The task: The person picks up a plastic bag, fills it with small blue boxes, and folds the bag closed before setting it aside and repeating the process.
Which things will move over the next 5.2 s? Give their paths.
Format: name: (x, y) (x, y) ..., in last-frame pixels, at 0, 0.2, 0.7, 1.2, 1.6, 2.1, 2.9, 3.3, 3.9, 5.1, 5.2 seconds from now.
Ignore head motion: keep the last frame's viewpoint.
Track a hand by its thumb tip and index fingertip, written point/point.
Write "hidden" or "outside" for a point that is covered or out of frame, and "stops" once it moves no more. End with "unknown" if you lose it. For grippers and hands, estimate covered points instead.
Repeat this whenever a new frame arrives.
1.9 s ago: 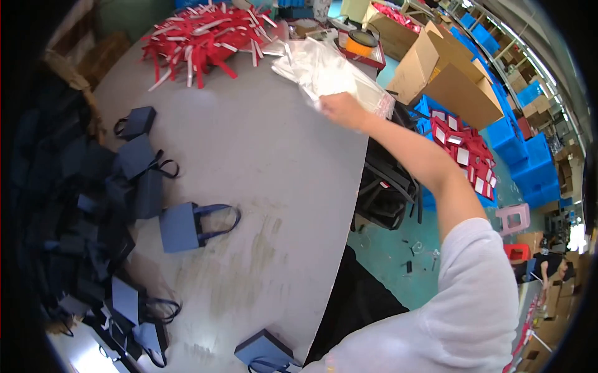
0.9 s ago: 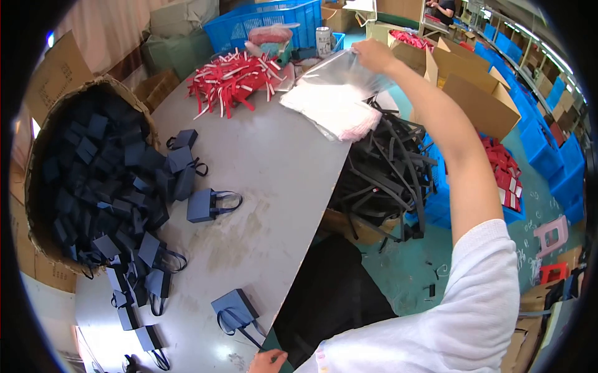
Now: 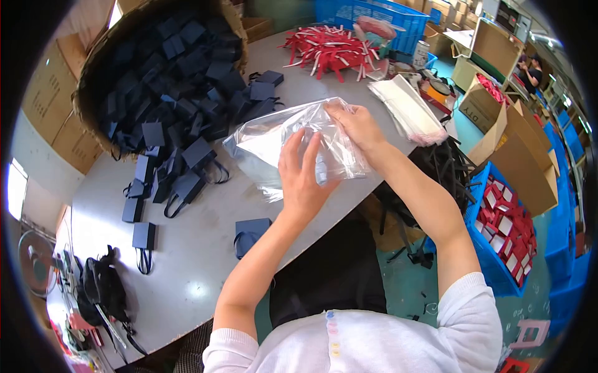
clear plastic bag: (299, 149) (297, 149) (261, 162) (180, 192) (187, 213) (187, 212) (193, 202) (198, 222) (195, 233) (256, 214) (266, 211)
clear plastic bag: (271, 154) (267, 149) (194, 162) (152, 243) (166, 262) (164, 257) (171, 258) stops
small blue box: (252, 236) (252, 236) (252, 236) (252, 236) (256, 243) (254, 165) (238, 160) (247, 150) (238, 206) (232, 191) (234, 186)
small blue box: (268, 136) (268, 136) (268, 136) (268, 136) (268, 136) (268, 136) (268, 136) (269, 138) (257, 191) (250, 185) (252, 183)
left hand: (340, 179)/(322, 133) (308, 178)/(292, 136) (168, 158)/(169, 147) (172, 272)/(169, 265) (192, 287)/(191, 282) (187, 301)/(181, 276) (218, 215)/(211, 209) (212, 232)/(209, 234) (187, 230)/(184, 235) (209, 221)/(192, 224) (221, 225)/(218, 226)
right hand: (328, 105)/(327, 114) (302, 109)/(305, 119) (250, 130)/(255, 120) (225, 190)/(208, 187) (276, 249)/(241, 249) (266, 183)/(245, 157) (245, 172)/(233, 145) (250, 160)/(248, 141) (246, 211)/(242, 186) (235, 208)/(226, 173) (237, 203)/(232, 169)

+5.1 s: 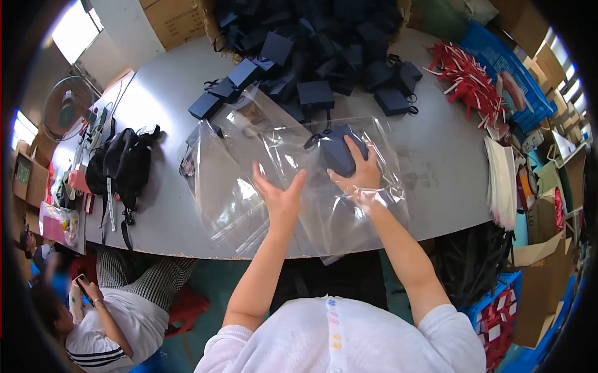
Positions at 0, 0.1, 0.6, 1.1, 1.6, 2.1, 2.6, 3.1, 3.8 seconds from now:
clear plastic bag: (350, 191) (356, 192) (366, 192) (367, 183) (367, 183) (367, 183) (367, 183) (350, 179) (368, 180)
clear plastic bag: (234, 186) (234, 186) (234, 186) (234, 186) (234, 186) (234, 186) (247, 197) (232, 193) (236, 182)
small blue box: (336, 152) (339, 148) (384, 140) stops
small blue box: (353, 157) (354, 155) (391, 151) hidden hidden hidden hidden hidden (412, 149)
small blue box: (206, 133) (206, 133) (206, 133) (204, 127) (209, 117) (221, 131) (218, 112) (372, 92) (436, 222)
small blue box: hidden hidden hidden hidden (321, 82) (216, 116) (225, 99) (391, 74) (441, 206)
small blue box: (222, 90) (222, 90) (222, 90) (222, 90) (222, 90) (222, 90) (201, 77) (173, 156) (173, 156)
left hand: (306, 172)/(281, 161) (307, 178)/(299, 176) (283, 182)/(280, 177) (214, 134)/(201, 120) (221, 133)/(200, 106) (228, 152)/(199, 126) (277, 206)/(274, 179) (249, 174)/(244, 155) (381, 212)/(381, 210)
right hand: (332, 172)/(348, 134) (336, 168)/(354, 134) (387, 177)/(402, 150) (355, 96)/(331, 88) (326, 105)/(311, 67) (228, 125)/(209, 94) (242, 112)/(217, 90) (391, 101)/(380, 53) (450, 239)/(442, 199)

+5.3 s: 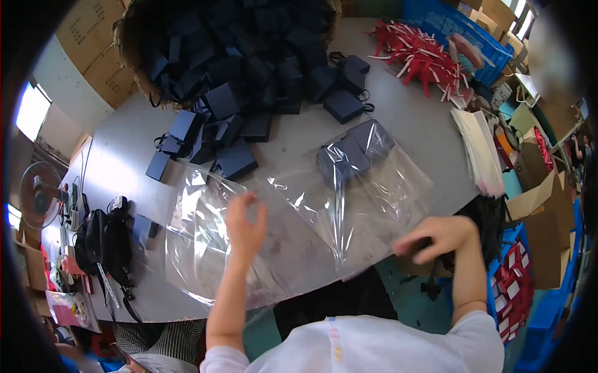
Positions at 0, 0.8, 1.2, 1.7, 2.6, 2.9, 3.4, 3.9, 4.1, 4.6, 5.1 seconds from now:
clear plastic bag: (355, 196) (355, 196) (355, 196) (355, 196) (364, 194) (353, 197) (350, 202) (351, 194) (349, 195) (340, 196) (338, 194)
small blue box: (236, 160) (258, 163) (423, 232) (411, 231) (487, 217) (381, 228) (324, 208) (314, 184) hidden hidden hidden
small blue box: (344, 105) (427, 145) (450, 178) (440, 207) (498, 200) (387, 209) (317, 192) (307, 169) (296, 166) stops
left hand: (270, 210)/(260, 194) (276, 192)/(252, 144) (411, 252)/(416, 205) (354, 243)/(365, 210) (366, 224)/(367, 222) (364, 227)/(365, 226) (312, 238)/(311, 237) (319, 241)/(320, 240) (307, 238)/(308, 237) (294, 239)/(285, 214) (237, 110)/(220, 79)
right hand: (412, 248)/(394, 228) (431, 165)/(431, 122) (452, 199)/(459, 167) (441, 231)/(451, 194) (502, 230)/(494, 199) (402, 238)/(389, 200) (320, 224)/(330, 185) (334, 217)/(326, 196) (348, 199)/(351, 180) (373, 228)/(364, 205) (360, 99)/(358, 74)

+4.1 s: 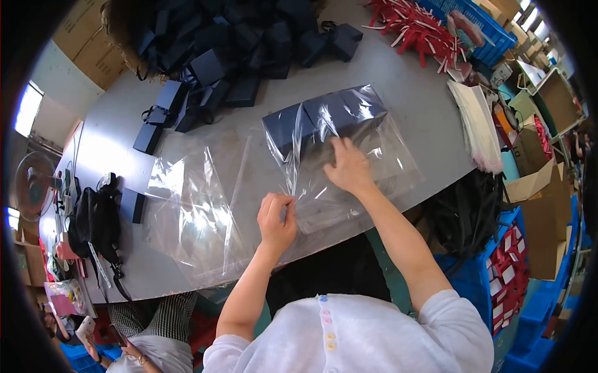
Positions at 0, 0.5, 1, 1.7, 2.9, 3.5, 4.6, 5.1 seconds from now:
clear plastic bag: (336, 159) (326, 157) (324, 156) (324, 156) (324, 156) (324, 156) (331, 164) (333, 154)
small blue box: (343, 47) (343, 47) (341, 48) (320, 80) (427, 147) (419, 217) (377, 207) (368, 141)
small blue box: hidden hidden (217, 63) (218, 147) (419, 187) (389, 232) (370, 223) (362, 156)
left hand: (290, 202)/(290, 200) (276, 202)/(265, 175) (222, 76)/(205, 46) (213, 138)/(232, 128) (324, 231)/(311, 193) (393, 236)/(395, 154) (338, 167)/(337, 160) (350, 232)/(352, 212)
right hand: (335, 162)/(338, 142) (362, 192)/(352, 168) (351, 65)/(349, 40) (310, 77)/(337, 60) (431, 199)/(424, 124) (413, 262)/(419, 209) (386, 225)/(388, 184) (367, 179)/(378, 163)

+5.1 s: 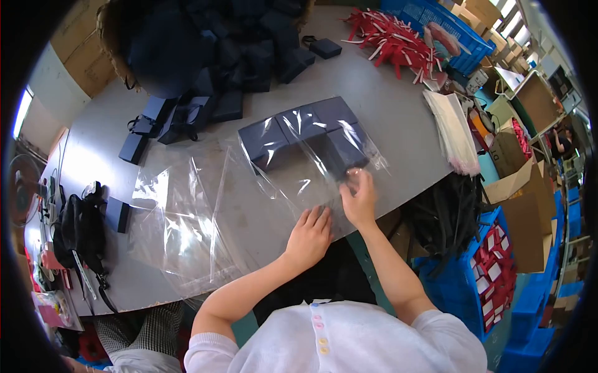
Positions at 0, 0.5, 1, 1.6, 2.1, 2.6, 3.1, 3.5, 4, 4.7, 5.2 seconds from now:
small blue box: (325, 48) (325, 48) (331, 51) (281, 141) (443, 178) (322, 184) (313, 158) stops
small blue box: hidden (197, 98) (191, 106) (257, 167) (429, 194) (312, 205) (314, 171) hidden hidden hidden hidden
small blue box: (227, 105) (227, 105) (227, 105) (227, 105) (227, 105) (227, 105) (227, 105) (233, 108) (195, 130) (201, 239) (228, 234)
small blue box: hidden (294, 64) (294, 64) (294, 64) (294, 64) (294, 64) (294, 64) (288, 69) (301, 64) (202, 215) (233, 207)
left hand: (331, 237)/(332, 218) (212, 125)/(206, 105) (193, 119)/(184, 100) (250, 177)/(246, 154) (335, 209)/(340, 176) (289, 184)/(292, 175) (296, 204)/(297, 188) (228, 131)/(227, 99) (200, 157)/(177, 116) (219, 262)/(197, 248) (230, 262)/(211, 246)
right hand: (346, 185)/(355, 170) (348, 69)/(354, 49) (333, 55)/(341, 48) (278, 184)/(294, 124) (441, 211)/(445, 167) (319, 209)/(327, 172) (346, 182)/(348, 169) (302, 75)/(285, 53) (303, 88)/(299, 44) (212, 242)/(195, 198) (253, 246)/(224, 192)

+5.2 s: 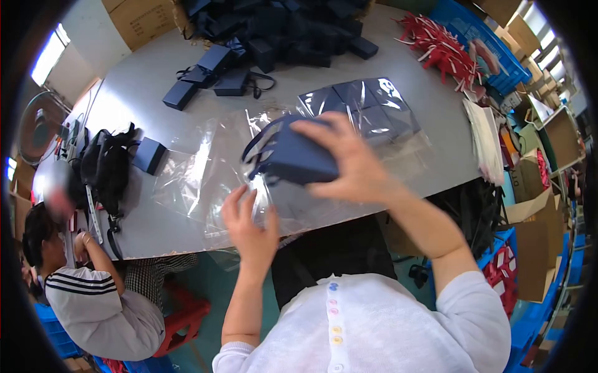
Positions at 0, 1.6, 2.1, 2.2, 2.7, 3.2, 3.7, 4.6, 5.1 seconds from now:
clear plastic bag: (374, 126) (363, 133) (366, 132) (367, 132) (371, 131) (352, 136) (356, 135) (346, 137) (353, 134)
small blue box: (304, 147) (350, 161) (355, 150) (356, 147) (361, 135) (323, 126) stops
left hand: (277, 210)/(262, 189) (322, 167)/(318, 159) unknown
right hand: (319, 187)/(304, 127) (340, 188)/(362, 156) unknown

